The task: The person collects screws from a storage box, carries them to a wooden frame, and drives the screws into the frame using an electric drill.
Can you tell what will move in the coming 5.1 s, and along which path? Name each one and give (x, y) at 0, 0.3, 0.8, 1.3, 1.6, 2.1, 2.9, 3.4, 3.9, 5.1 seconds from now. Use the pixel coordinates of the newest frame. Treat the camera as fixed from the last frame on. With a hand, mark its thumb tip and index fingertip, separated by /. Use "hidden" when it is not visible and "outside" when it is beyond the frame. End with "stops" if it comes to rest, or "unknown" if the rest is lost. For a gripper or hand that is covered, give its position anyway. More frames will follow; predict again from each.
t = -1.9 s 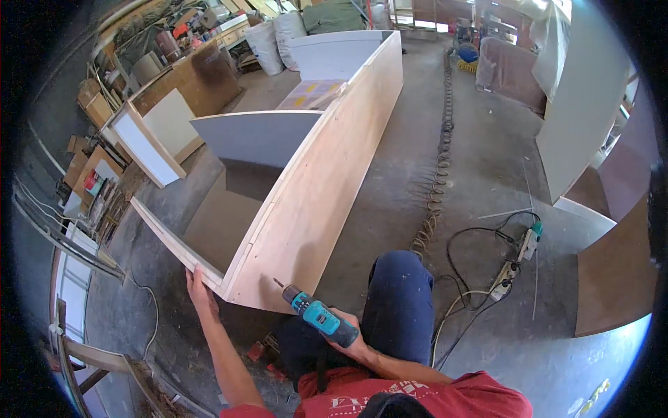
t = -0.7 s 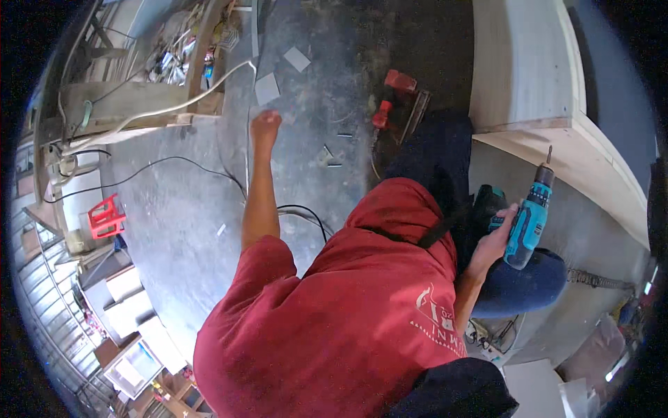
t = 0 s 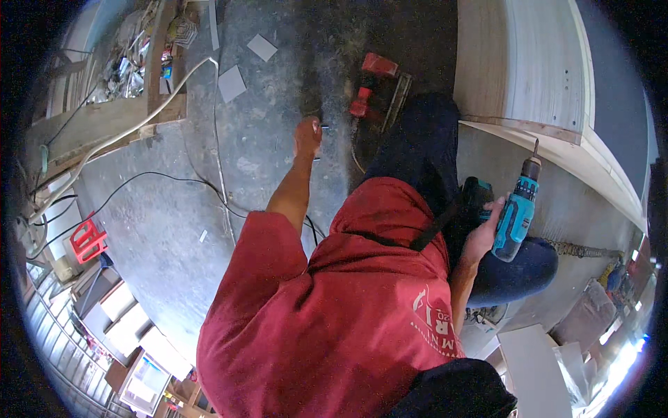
teal cordless drill: (514, 216) (514, 217) (513, 214) (513, 216) (513, 217) (510, 213) (469, 243) (537, 277) (550, 291) hidden
handful of dark screws: (319, 134) (318, 133) (311, 156) (324, 136) (327, 134) (306, 137) (353, 138) (419, 143) (586, 321) hidden
left hand: (320, 125)/(317, 123) (317, 131)/(316, 128) (305, 155)/(304, 163) (322, 136)/(319, 134) (328, 138)/(323, 134) (300, 123)/(305, 118) (283, 138)/(282, 140) (391, 97)/(387, 100) (543, 251)/(539, 249) unknown
right hand: (501, 202)/(504, 195) (501, 201)/(503, 195) (501, 199)/(502, 193) (500, 200)/(493, 202) (500, 201)/(493, 203) (498, 199)/(498, 191) (469, 251)/(470, 232) (536, 268)/(539, 252) (548, 290)/(548, 276) unknown

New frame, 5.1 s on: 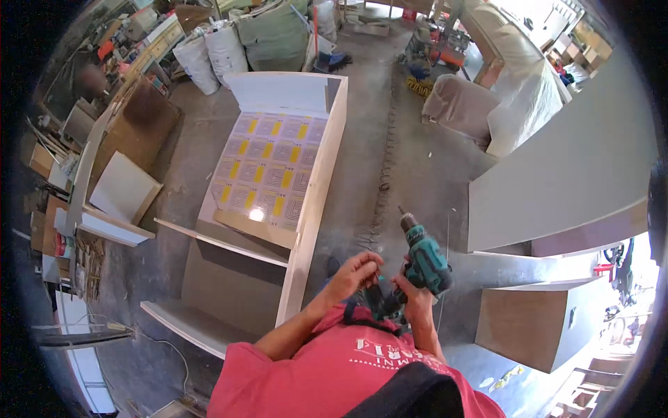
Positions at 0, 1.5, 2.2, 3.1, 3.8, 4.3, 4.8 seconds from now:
teal cordless drill: (424, 261) (414, 57) (397, 77) (378, 105) (379, 111) (376, 107) (371, 102)
handful of dark screws: (375, 271) (400, 61) (369, 81) (353, 95) (351, 94) hidden hidden
left hand: (377, 265)/(382, 266) (399, 57)/(403, 62) (364, 77)/(366, 81) (348, 92)/(350, 93) (348, 92)/(350, 93) (348, 92)/(349, 93) (347, 86)/(348, 88)
right hand: (397, 278)/(404, 262) (408, 62)/(409, 62) (398, 80)/(391, 74) (378, 109)/(375, 103) (377, 117)/(378, 115) (374, 110)/(374, 107) (370, 104)/(370, 103)

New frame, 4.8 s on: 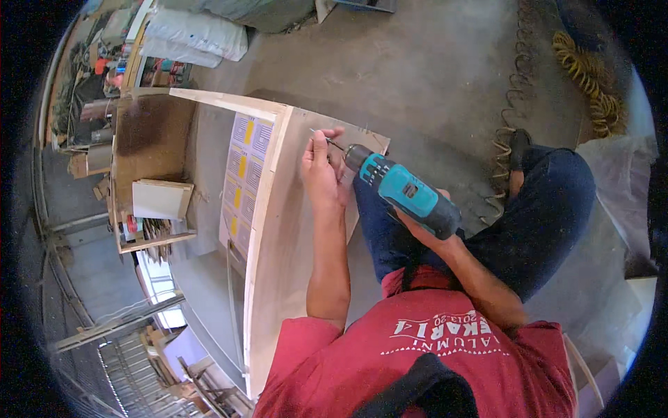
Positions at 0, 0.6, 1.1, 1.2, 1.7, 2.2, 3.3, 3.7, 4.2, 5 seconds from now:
teal cordless drill: (403, 191) (393, 188) (395, 187) (395, 187) (403, 181) (424, 176) (420, 169) (431, 163) (440, 169) (431, 164)
handful of dark screws: hidden hidden hidden hidden (317, 156) (322, 156) (281, 190) hidden hidden hidden
single metal screw: (316, 133) (308, 131) (309, 130) (308, 131) (312, 131) (315, 130) (327, 129) (341, 124) (351, 125) (349, 124)
left hand: (317, 132)/(329, 132) (311, 129)/(324, 131) (311, 130)/(326, 133) (311, 131)/(325, 134) (306, 131)/(318, 124) (309, 132)/(319, 126) (291, 161)/(293, 152) (301, 140)/(287, 135) (304, 144)/(294, 140) (308, 143)/(298, 141)
right hand: (394, 206)/(398, 198) (386, 202)/(391, 193) (387, 200)/(389, 191) (388, 199)/(390, 191) (394, 195)/(396, 188) (410, 194)/(413, 188) (407, 184)/(410, 179) (416, 182)/(424, 176) (421, 188)/(431, 178) (418, 182)/(423, 170)

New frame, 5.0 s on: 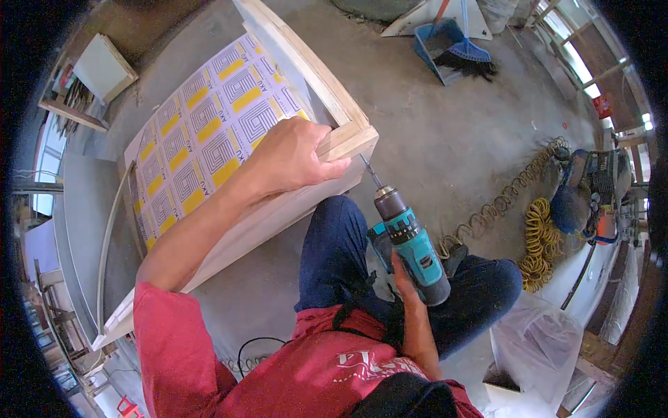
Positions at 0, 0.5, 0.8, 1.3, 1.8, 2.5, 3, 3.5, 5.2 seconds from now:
left hand: (340, 165)/(322, 148) (343, 164)/(318, 153) (343, 163)/(319, 151) (347, 168)/(323, 153) (344, 164)/(322, 147) (338, 146)/(317, 138) (286, 23)/(266, 35) (286, 26)/(258, 35) (288, 18)/(263, 27)
right hand: (389, 255)/(402, 249) (390, 249)/(402, 246) (390, 247)/(403, 240) (391, 248)/(401, 242) (388, 246)/(392, 242) (390, 243)/(394, 257) (386, 243)/(389, 255) (388, 249)/(391, 252) (390, 250)/(397, 246)

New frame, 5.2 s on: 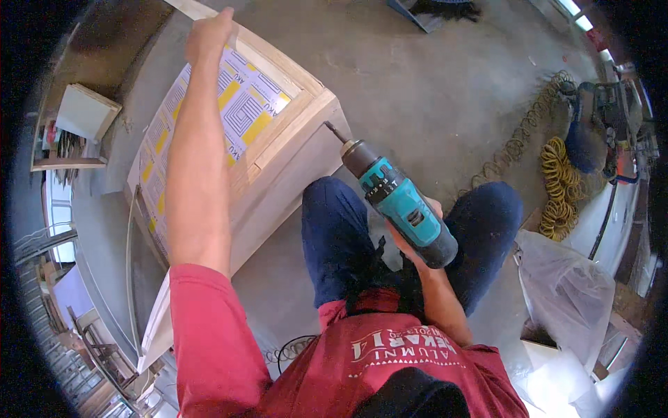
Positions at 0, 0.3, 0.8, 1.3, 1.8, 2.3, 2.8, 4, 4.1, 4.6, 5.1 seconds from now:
teal cordless drill: (402, 207) (400, 206) (392, 207) (447, 229) (411, 265) (458, 277) hidden hidden hidden (153, 335) (177, 368)
handful of dark screws: hidden hidden hidden hidden (378, 214) (410, 227) hidden hidden hidden hidden hidden
left hand: (233, 11)/(214, 27) (231, 12)/(213, 28) (231, 15)/(218, 27) (216, 40)/(240, 56) (404, 199)/(409, 210) (436, 195)/(448, 212) unknown
right hand: (390, 217)/(397, 211) (389, 213)/(394, 197) (391, 209)/(392, 193) (420, 230)/(430, 225) (410, 254)/(415, 239) (436, 281)/(447, 274) unknown

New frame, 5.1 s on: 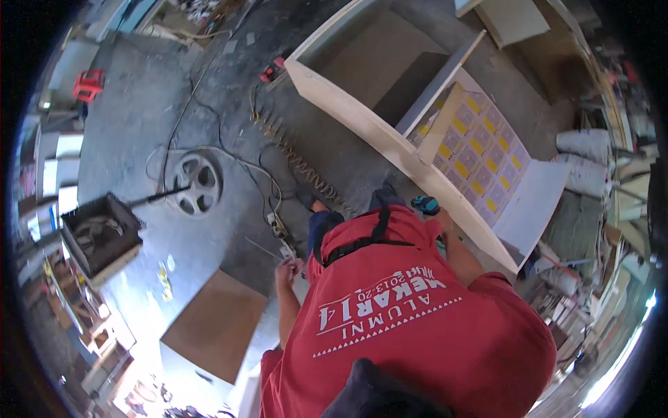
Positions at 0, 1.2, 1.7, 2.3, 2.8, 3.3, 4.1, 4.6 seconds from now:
teal cordless drill: (426, 206) (338, 111) (306, 154) (289, 139) (276, 128) (279, 112) (283, 89) (254, 70)
left hand: (291, 262)/(292, 253) (200, 149)/(203, 152) (182, 135)/(185, 138) (174, 118)/(179, 118) (175, 123)/(180, 120) (172, 98)/(177, 95) (175, 113)/(180, 113) (177, 136)/(181, 137)
right hand: (423, 216)/(431, 212) (332, 117)/(342, 125) (292, 165)/(300, 170) (252, 208)/(258, 214) (264, 141)/(269, 147) (266, 124)/(270, 130) (277, 84)/(280, 87) (247, 62)/(251, 65)

